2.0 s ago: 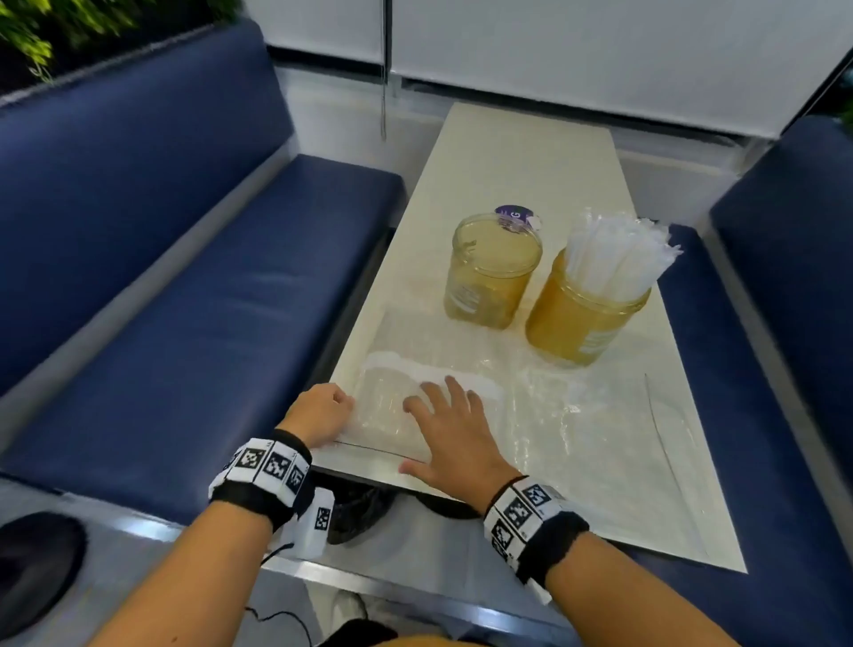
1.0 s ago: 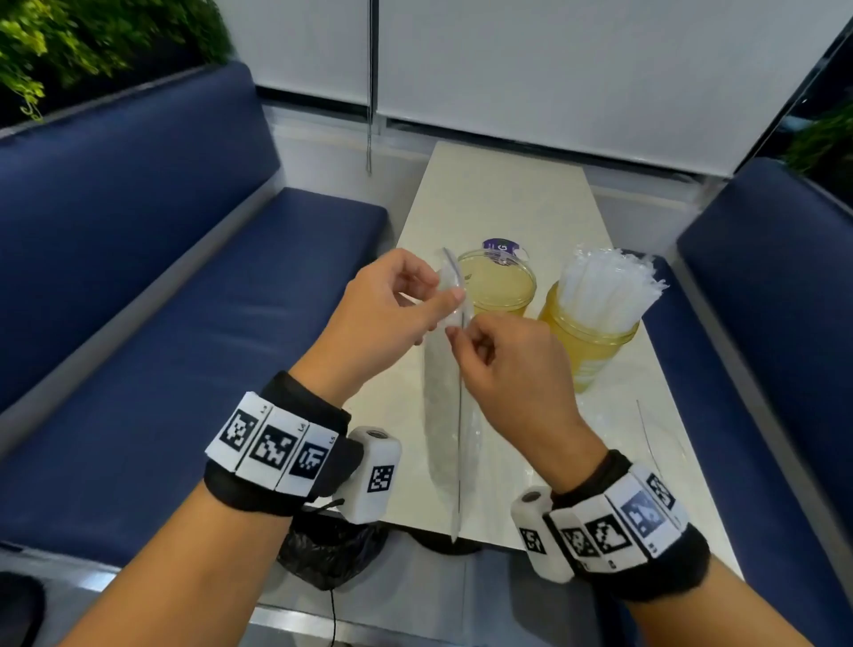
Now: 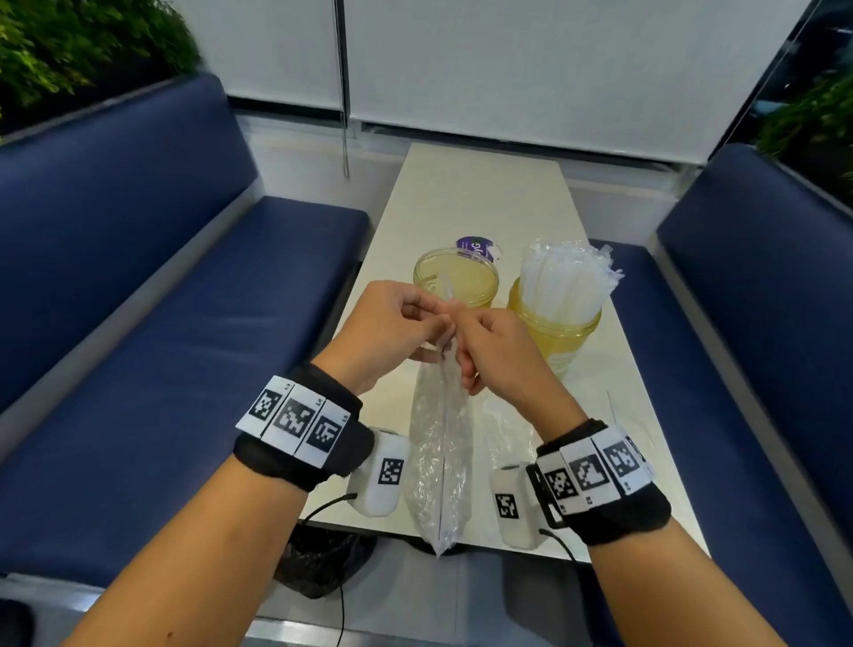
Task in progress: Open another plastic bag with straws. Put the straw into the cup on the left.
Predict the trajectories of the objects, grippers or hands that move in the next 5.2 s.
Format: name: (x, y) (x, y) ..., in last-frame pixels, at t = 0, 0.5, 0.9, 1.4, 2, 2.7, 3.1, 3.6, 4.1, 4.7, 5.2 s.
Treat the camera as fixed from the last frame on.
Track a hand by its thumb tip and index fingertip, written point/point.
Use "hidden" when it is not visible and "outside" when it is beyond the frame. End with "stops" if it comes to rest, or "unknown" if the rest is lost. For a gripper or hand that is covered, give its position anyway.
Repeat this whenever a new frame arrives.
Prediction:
clear plastic zip bag: (441, 427) (454, 423) (458, 422) (442, 410) (451, 406) (438, 413) (426, 417) (433, 421) (430, 418) (414, 414) (391, 399)
bunch of wrapped clear straws: hidden hidden hidden hidden hidden hidden hidden (394, 314) (378, 310) (378, 117) (447, 194)
left hand: (447, 320)/(450, 318) (438, 318)/(456, 319) (455, 311)/(444, 348) (438, 322)/(439, 318) (392, 364)/(416, 315) (378, 359)/(404, 323) (416, 364)/(394, 322) (450, 338)/(396, 338) (405, 315)/(403, 327) (413, 349)/(380, 332) (350, 348)/(336, 335)
right hand: (444, 305)/(450, 350) (457, 305)/(467, 343) (470, 304)/(478, 341) (493, 326)/(483, 322) (521, 358)/(498, 315) (399, 370)/(409, 330) (403, 330)/(410, 319) (359, 256)/(371, 257) (329, 333)/(358, 316) (366, 97)/(370, 120) (435, 177)/(443, 188)

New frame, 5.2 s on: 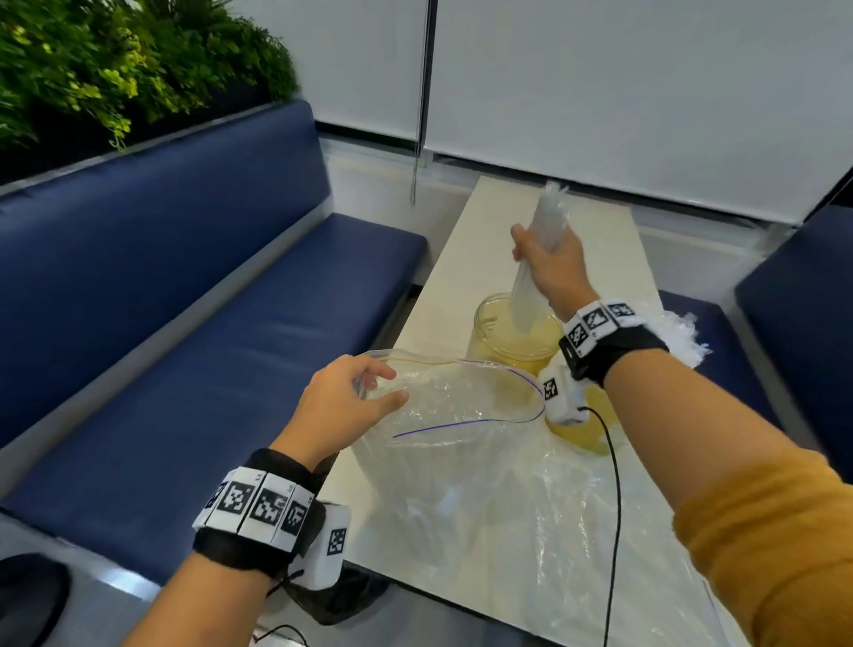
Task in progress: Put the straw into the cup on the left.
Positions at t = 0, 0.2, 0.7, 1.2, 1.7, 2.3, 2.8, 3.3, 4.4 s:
clear plastic zip bag: (443, 451) (446, 448) (455, 447) (461, 467) (463, 477) (461, 478) (460, 476) (445, 474) (449, 441)
bunch of wrapped clear straws: (538, 260) (522, 290) (508, 325) (508, 325) (508, 325) (508, 325) (508, 325) hidden hidden
bunch of wrapped clear straws: hidden hidden hidden hidden hidden (430, 369) (433, 361) (455, 269) (534, 293)
left hand: (408, 391)/(395, 375) (401, 387)/(393, 375) (397, 377)/(402, 358) (394, 395)/(423, 354) (404, 390)/(431, 362) (483, 394)/(436, 380) (447, 381)/(446, 364) (460, 392)/(424, 377) (407, 377)/(398, 361)
right hand: (514, 227)/(519, 237) (502, 266)/(509, 276) (510, 277)/(551, 249) (429, 421)/(430, 374) (415, 401)/(417, 371) (411, 323)/(421, 316) (395, 347)/(410, 362) (433, 219)/(431, 245) (508, 273)/(522, 286)

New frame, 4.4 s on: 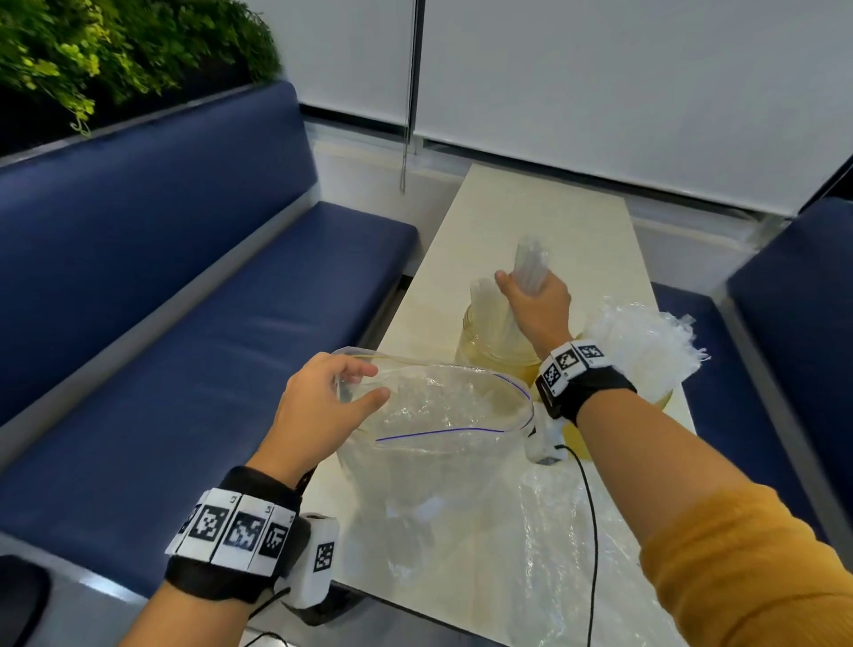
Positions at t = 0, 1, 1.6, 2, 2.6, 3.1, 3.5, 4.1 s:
clear plastic zip bag: (433, 456) (442, 475) (442, 488) (441, 497) (457, 502) (450, 491) (434, 494) (442, 459)
bunch of wrapped clear straws: hidden hidden hidden hidden (411, 377) (399, 351) (410, 289) (551, 235)
left hand: (388, 387)/(379, 370) (364, 402)/(400, 355) (377, 407)/(395, 354) (447, 446)/(414, 378) (466, 396)/(423, 369) (419, 365)/(423, 381) (447, 404)/(414, 387) (407, 390)/(394, 369)
right hand: (498, 272)/(513, 285) (391, 420)/(401, 380) (420, 447)/(435, 418) (399, 364)/(429, 357) (345, 318)/(389, 313) (364, 364)/(383, 377) (375, 270)/(381, 281) (538, 189)/(540, 193)

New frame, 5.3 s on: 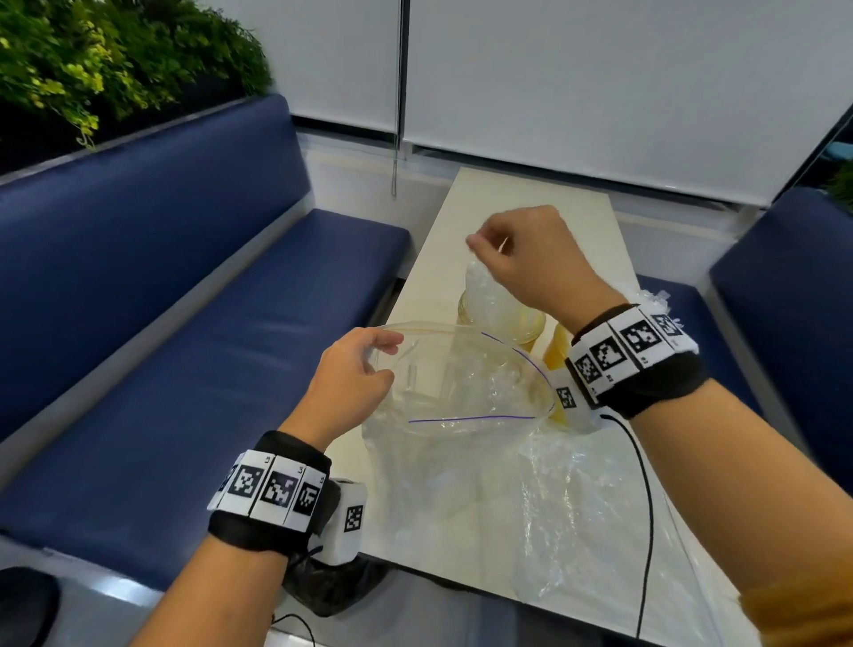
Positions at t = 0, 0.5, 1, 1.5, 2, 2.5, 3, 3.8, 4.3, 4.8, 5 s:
clear plastic zip bag: (456, 430) (448, 436) (436, 440) (451, 449) (448, 447) (455, 437) (434, 414) (439, 415) (427, 429) (420, 419) (423, 414)
bunch of wrapped clear straws: hidden hidden (395, 393) (418, 337) (417, 303) (508, 145) (525, 242) hidden hidden hidden hidden
left hand: (381, 374)/(400, 336) (373, 379)/(405, 334) (359, 385)/(398, 339) (457, 401)/(419, 352) (427, 351)/(426, 333) (436, 365)/(416, 352) (386, 347)/(384, 337) (376, 373)/(402, 331) (377, 378)/(411, 334) (375, 370)/(390, 322) (374, 368)/(392, 329)
right hand: (469, 235)/(476, 252) (385, 455)/(397, 385) (381, 395)/(400, 405) (402, 302)/(411, 308) (369, 313)/(395, 325) (483, 77)/(481, 124) (501, 229)/(499, 250) (455, 226)/(469, 248) (373, 463)/(379, 400) (383, 406)/(387, 398) (377, 433)/(387, 402)

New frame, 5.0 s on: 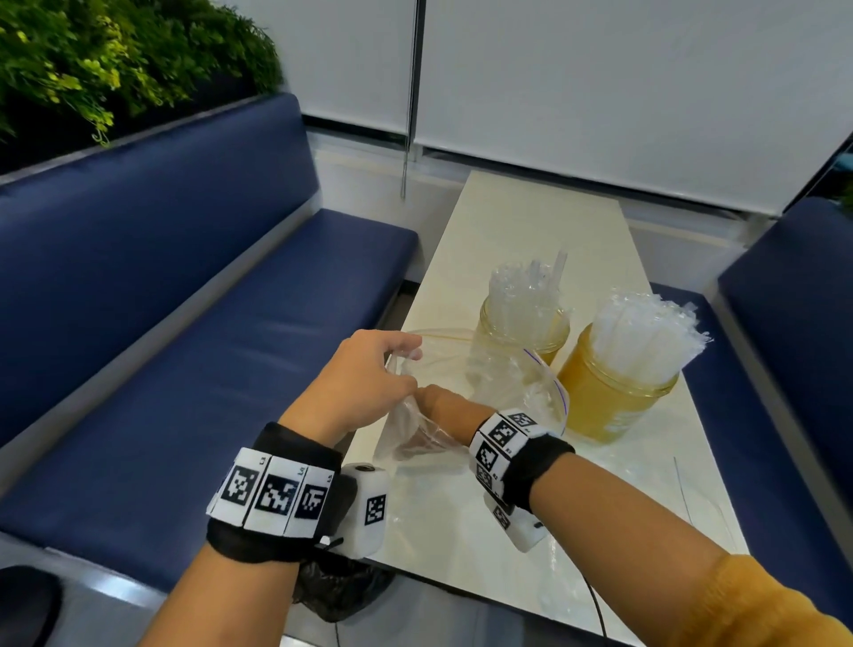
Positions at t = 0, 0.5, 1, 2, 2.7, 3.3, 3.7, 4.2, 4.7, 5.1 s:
clear plastic zip bag: (456, 427) (461, 431) (469, 433) (466, 424) (480, 430) (484, 438) (483, 444) (459, 432) (470, 438) (470, 440)
bunch of wrapped clear straws: hidden (424, 379) (548, 182) hidden hidden hidden hidden hidden hidden hidden
bunch of wrapped clear straws: hidden hidden hidden hidden hidden hidden hidden (498, 370) (498, 326) (492, 307)
left hand: (406, 378)/(424, 338) (403, 385)/(412, 335) (406, 382)/(409, 336) (396, 371)/(412, 334) (432, 374)/(446, 327) (465, 395)/(475, 342) (477, 401)/(488, 344) (527, 396)/(493, 366) (510, 357)/(485, 367) (507, 374)/(478, 366)
right hand: (402, 443)/(410, 410) (413, 400)/(417, 412) (509, 167)/(508, 152) (552, 242)/(590, 206) (497, 293)/(517, 323) (469, 439)/(468, 405) (482, 447)/(489, 406) (516, 401)/(510, 351) (484, 271)/(505, 252) (454, 282)/(464, 327)

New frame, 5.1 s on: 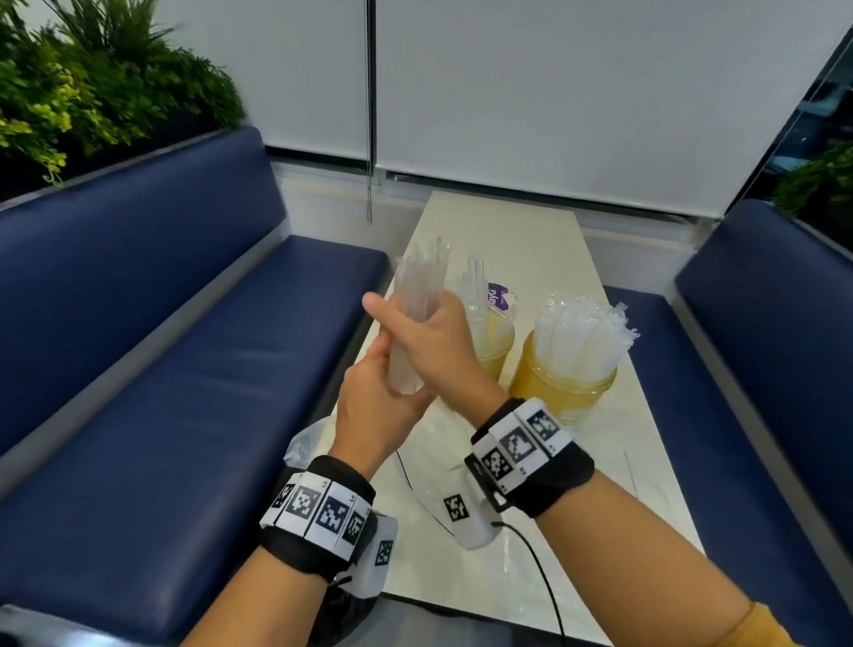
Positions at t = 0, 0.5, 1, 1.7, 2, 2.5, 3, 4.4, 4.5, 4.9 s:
clear plastic zip bag: (407, 447) (402, 430) (406, 425) (418, 429) (419, 428) (412, 439) (412, 433) (382, 449) (380, 448) (393, 448)
bunch of wrapped clear straws: (416, 317) (533, 188) (496, 273) hidden hidden hidden hidden hidden hidden hidden
bunch of wrapped clear straws: hidden hidden hidden hidden hidden hidden hidden (418, 394) (419, 381) (425, 337)
left hand: (439, 381)/(412, 375) (421, 391)/(421, 361) (409, 377)/(416, 347) (408, 374)/(419, 344) (407, 372)/(420, 342) (405, 381)/(418, 345) (402, 382)/(408, 335) (441, 400)/(423, 375) (429, 383)/(409, 380) (427, 362)/(414, 342)
right hand: (372, 296)/(385, 338) (509, 147)/(519, 152) (463, 269)/(494, 250) (499, 273)/(489, 271) (460, 254)/(458, 228) (467, 293)/(473, 286) (409, 395)/(426, 415) (413, 357)/(445, 357) (399, 328)/(429, 342) (398, 332)/(404, 338)

